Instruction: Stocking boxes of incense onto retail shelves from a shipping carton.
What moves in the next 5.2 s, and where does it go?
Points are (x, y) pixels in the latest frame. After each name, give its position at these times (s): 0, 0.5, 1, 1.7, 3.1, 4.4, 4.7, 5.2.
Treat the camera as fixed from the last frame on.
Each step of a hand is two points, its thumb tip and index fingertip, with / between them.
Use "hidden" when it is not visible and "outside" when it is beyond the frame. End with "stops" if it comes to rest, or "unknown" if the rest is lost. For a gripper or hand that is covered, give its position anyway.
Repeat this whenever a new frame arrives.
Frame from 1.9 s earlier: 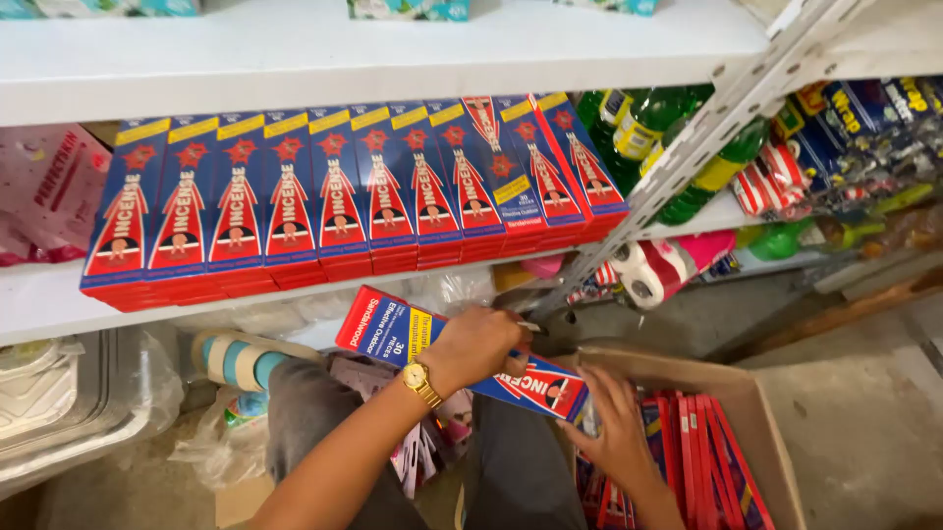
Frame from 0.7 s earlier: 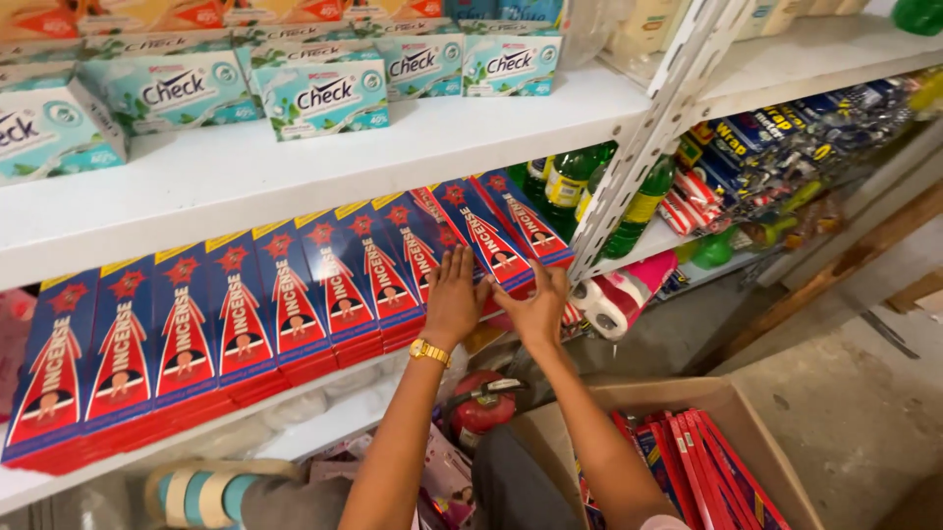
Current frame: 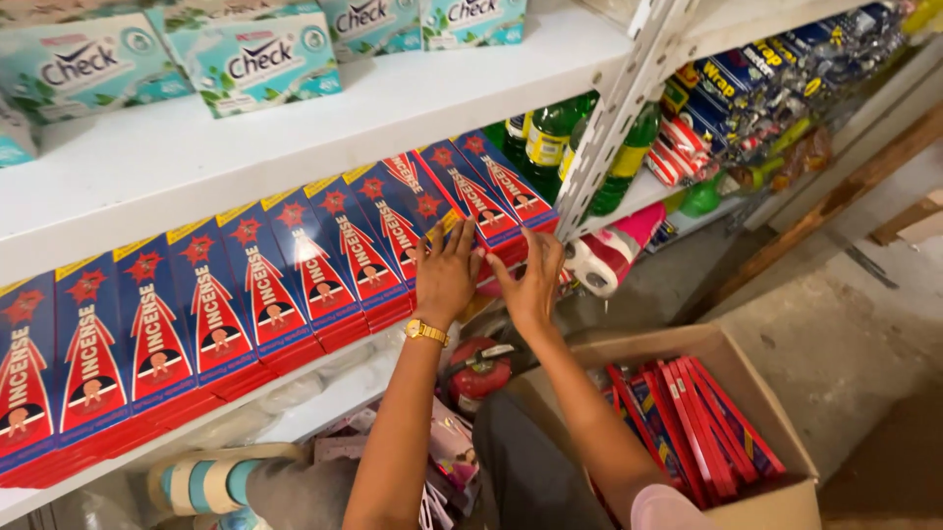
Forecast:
open cardboard carton of incense: (678, 427) (678, 427) (678, 427) (678, 427) (678, 427) (598, 413) (604, 432) (588, 447)
left hand: (479, 251)/(469, 219) (485, 251)/(468, 213) (496, 249)/(470, 212) (488, 248)/(464, 213) (485, 252)/(479, 216) (493, 481)/(493, 475) (475, 497)/(480, 485) (448, 510)/(458, 501)
right hand: (491, 257)/(527, 226) (517, 272)/(539, 240) (495, 474)/(486, 447) (506, 346)/(508, 327) (497, 266)/(489, 231) (504, 486)/(520, 464) (512, 496)/(529, 490) (503, 515)/(526, 500)

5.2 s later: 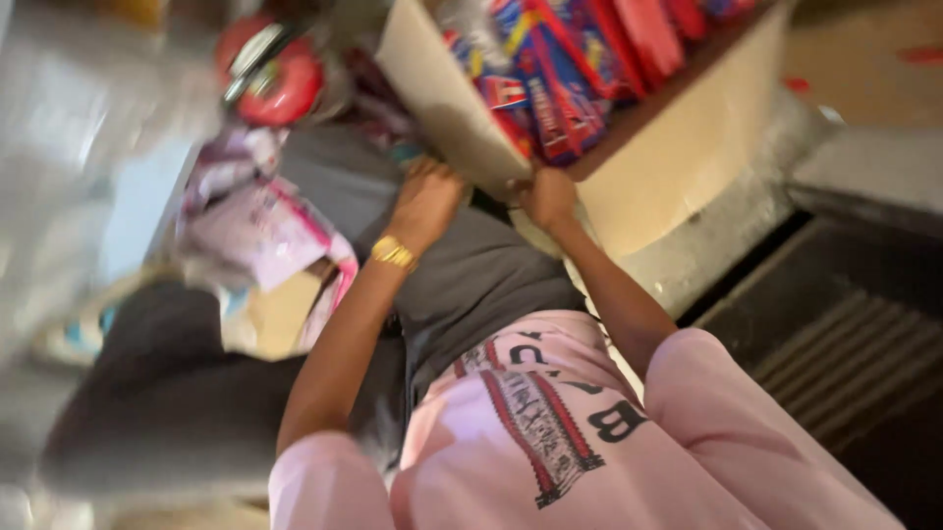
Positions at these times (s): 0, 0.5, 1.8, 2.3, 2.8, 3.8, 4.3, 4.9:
open cardboard carton of incense: (589, 74) (567, 81) (699, 26) (589, 106) (292, 451) (366, 320) (391, 300) (384, 285)
left hand: (455, 191)/(461, 180) (513, 165)/(486, 187) (570, 134)/(506, 88) (565, 200)/(472, 137) (362, 406)/(283, 334) outside/(285, 492) (276, 488)/(254, 466) (312, 511)/(300, 509)
right hand: (508, 186)/(527, 165) (514, 212)/(529, 208) (821, 180)/(814, 157) unknown

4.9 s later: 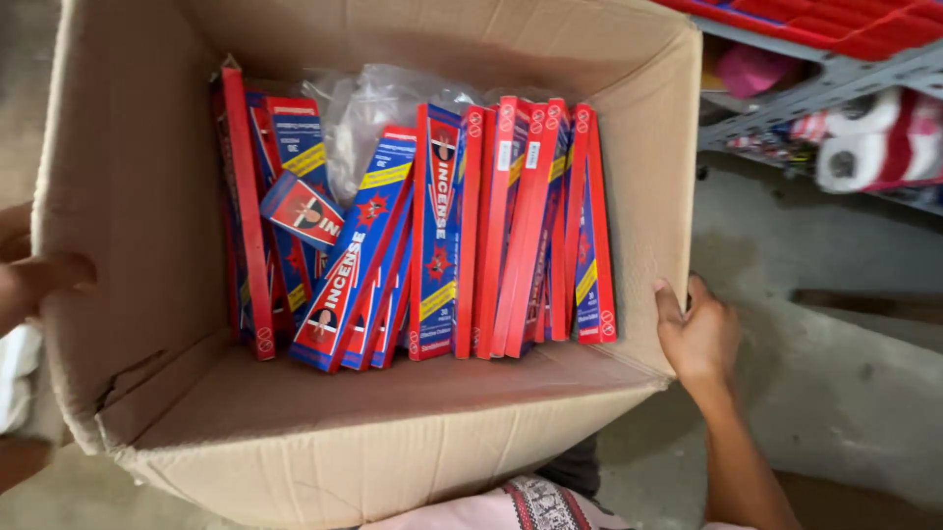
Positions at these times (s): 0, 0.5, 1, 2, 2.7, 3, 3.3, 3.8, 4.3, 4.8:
open cardboard carton of incense: (398, 236) (395, 253) (405, 258) (405, 235) (398, 237) (398, 237) (387, 226) stops
blue and red incense box: (592, 224) (592, 224) (592, 224) (592, 224) (592, 224) (592, 224) (592, 224) (556, 220) (576, 318) (488, 388)
left hand: (93, 273)/(89, 258) (89, 233)/(103, 232) (128, 207)/(132, 181) (209, 274)/(150, 235) (370, 355)/(341, 310) (360, 354)/(344, 320) (345, 352)/(333, 326) (435, 312)/(433, 302) (457, 321)/(466, 308) (476, 386)/(472, 334)
right hand: (660, 284)/(675, 291) (648, 275)/(660, 274) (636, 277)/(652, 274) (491, 376)/(515, 329) (462, 351)/(483, 308) (477, 324)/(488, 319) (507, 293)/(515, 288) (529, 284)/(536, 281) (575, 332)/(562, 326) (509, 371)/(500, 341)

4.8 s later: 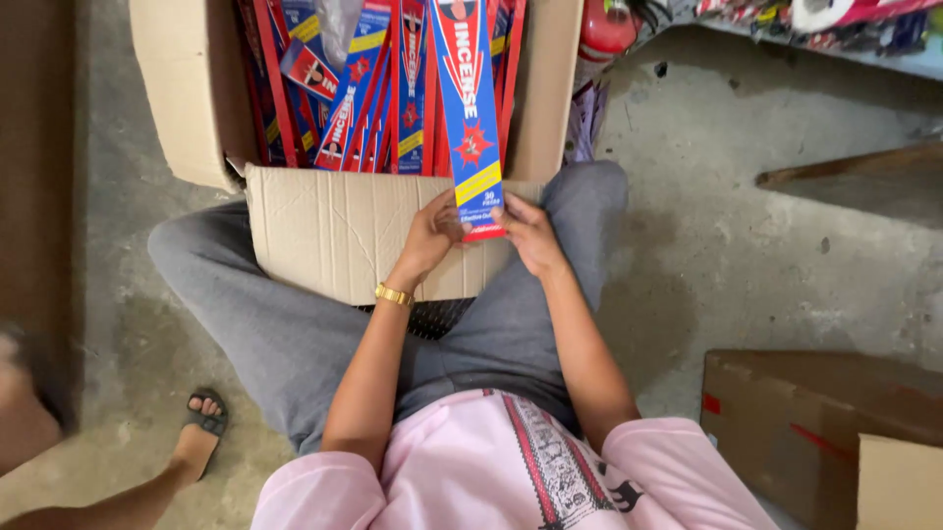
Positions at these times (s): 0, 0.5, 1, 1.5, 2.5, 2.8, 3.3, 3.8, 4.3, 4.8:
open cardboard carton of incense: (386, 91) (386, 91) (407, 106) (401, 90) (374, 100) (373, 86) stops
blue and red incense box: (470, 115) (456, 111) (308, 92) (273, 30) (353, 63) (511, 133) (508, 215) outside outside outside
left hand: (471, 227)/(464, 188) (456, 224)/(449, 187) (369, 185)/(330, 132) (363, 231)/(342, 178) (404, 254)/(391, 197) (393, 263)/(395, 214) (297, 137)/(310, 108) outside outside outside
right hand: (497, 210)/(488, 192) (487, 227)/(489, 199) (513, 211)/(500, 193) (521, 170)/(511, 155) (461, 287)/(454, 254) (530, 223)/(521, 202) (652, 198)/(633, 162) (732, 68)/(731, 20) outside outside

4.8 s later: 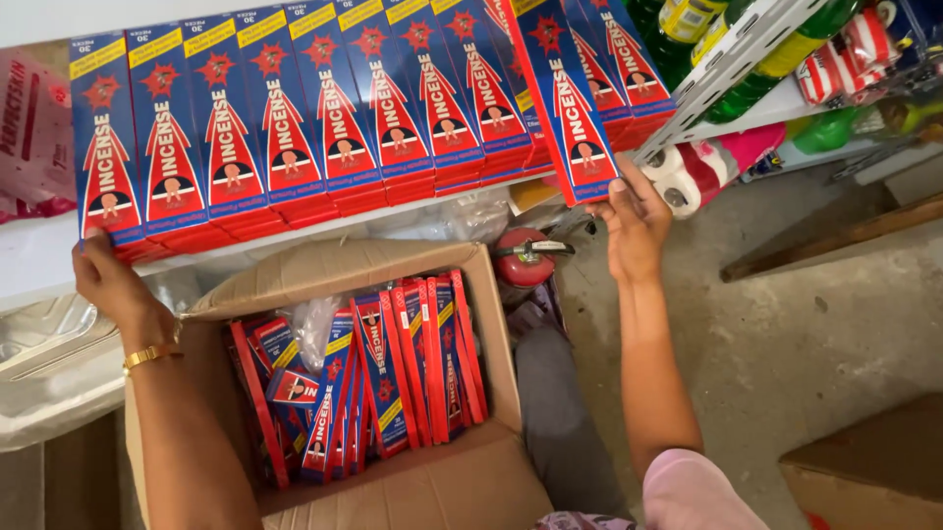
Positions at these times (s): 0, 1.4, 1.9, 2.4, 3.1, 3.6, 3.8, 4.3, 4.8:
blue and red incense box: (564, 91) (546, 54) stops
left hand: (87, 233)/(108, 237) (568, 153)/(552, 87) (566, 149)/(552, 86) (564, 156)/(560, 102) (558, 157)/(555, 106) (490, 259)/(487, 225) (437, 360)/(434, 341) (418, 399)/(414, 395) (426, 404)/(416, 389)
right hand: (618, 185)/(617, 158) (603, 126)/(607, 121) (618, 142)/(621, 103) (620, 139)/(621, 113) (614, 141)/(618, 114) (581, 265)/(575, 245) (497, 344)/(486, 328) (450, 394)/(449, 387) (429, 362)/(452, 360)

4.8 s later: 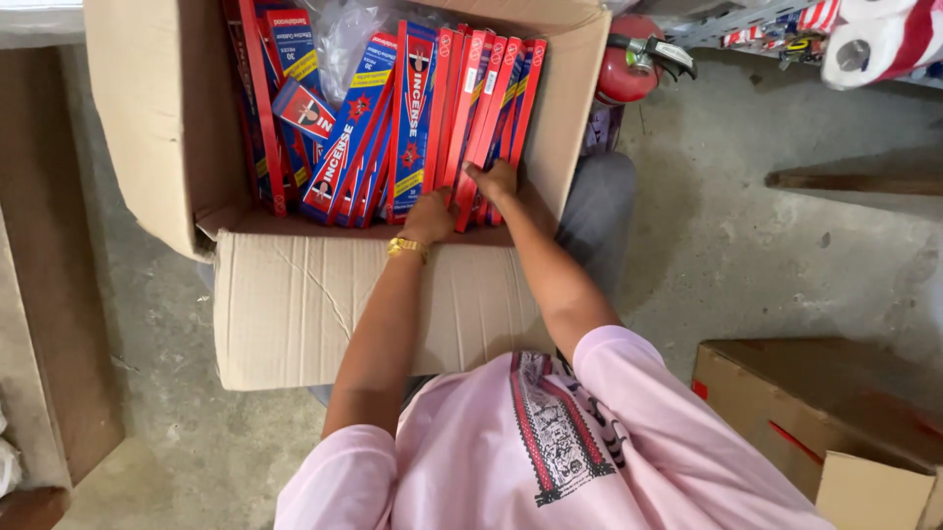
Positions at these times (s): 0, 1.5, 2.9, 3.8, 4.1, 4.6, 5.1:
blue and red incense box: (505, 130) (600, 117) (530, 94) outside outside outside outside
left hand: (459, 208)/(449, 188) (485, 190)/(490, 178) (528, 207)/(535, 178) (573, 150)/(578, 120) outside outside outside
right hand: (465, 165)/(487, 173) (567, 152)/(568, 136) (543, 204)/(542, 181) (612, 134)/(612, 106) outside outside outside

